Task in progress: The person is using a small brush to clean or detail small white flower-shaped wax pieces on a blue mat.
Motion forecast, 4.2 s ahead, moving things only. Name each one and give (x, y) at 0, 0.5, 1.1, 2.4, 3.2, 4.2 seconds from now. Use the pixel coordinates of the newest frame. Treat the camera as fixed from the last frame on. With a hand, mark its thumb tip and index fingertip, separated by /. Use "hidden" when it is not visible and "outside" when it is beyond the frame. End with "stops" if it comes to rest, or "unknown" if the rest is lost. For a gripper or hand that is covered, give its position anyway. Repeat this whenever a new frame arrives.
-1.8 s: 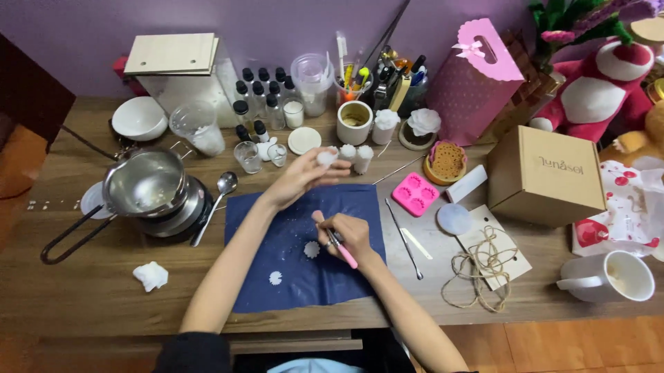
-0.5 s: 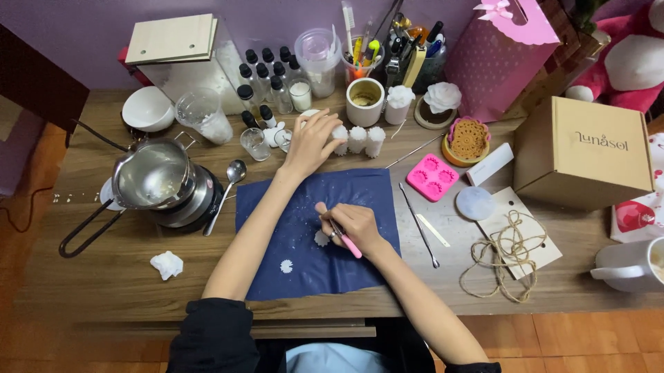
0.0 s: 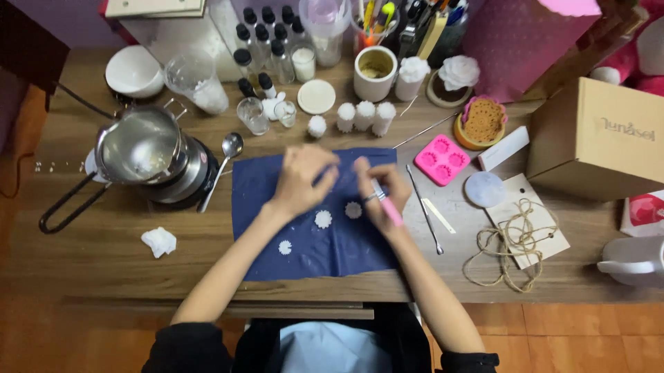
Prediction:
pink-handled craft tool: (386, 203) (393, 164) (357, 207) (352, 208) (344, 223) (342, 214)
white wax flower: (354, 209) (328, 190) (307, 185) (314, 191) (311, 187) (306, 183)
left hand: (336, 170)/(337, 164) (334, 200)/(334, 182) (307, 186)/(313, 178) (317, 200)/(315, 191) (310, 190)/(317, 180) (309, 184)/(313, 180)
right hand: (361, 166)/(367, 171) (364, 161)/(363, 163) (329, 188)/(335, 190) (325, 187)/(330, 189) (316, 199)/(322, 201) (321, 191)/(326, 196)

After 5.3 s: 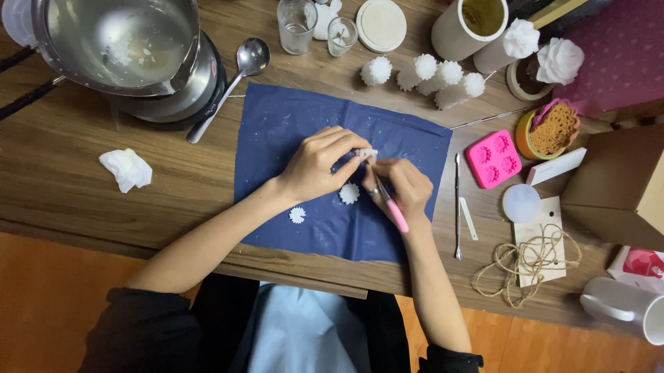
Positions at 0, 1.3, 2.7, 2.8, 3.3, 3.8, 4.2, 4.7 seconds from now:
pink-handled craft tool: (391, 205) (390, 203) (404, 208) (409, 210) (417, 208) (416, 206) (402, 205) (395, 204)
right hand: (368, 169)/(374, 171) (362, 165)/(367, 168) (379, 157)/(384, 168) (383, 155)/(388, 169) (393, 154)/(397, 165) (389, 155)/(395, 163) (365, 165)/(369, 171) (359, 166)/(366, 175)

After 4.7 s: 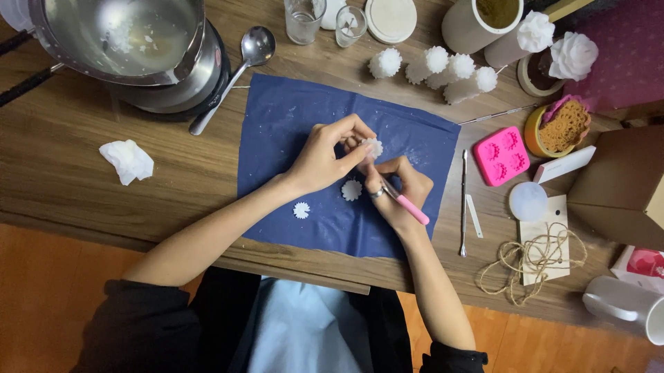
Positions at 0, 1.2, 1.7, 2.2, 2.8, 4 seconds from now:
pink-handled craft tool: (405, 202) (395, 212) (399, 215) (420, 207) (414, 219) (428, 219)
white wax flower: (371, 148) (375, 150) (381, 160) (380, 161) (375, 129) (393, 165)
left hand: (369, 146)/(373, 139) (366, 160)/(386, 141) (372, 165)/(390, 154) (376, 164)/(391, 153) (366, 134)/(373, 104) (383, 167)/(389, 156)
right hand: (369, 163)/(375, 171) (367, 169)/(372, 178) (369, 170)/(373, 178) (390, 160)/(394, 170) (385, 170)/(389, 178) (412, 169)/(417, 167)

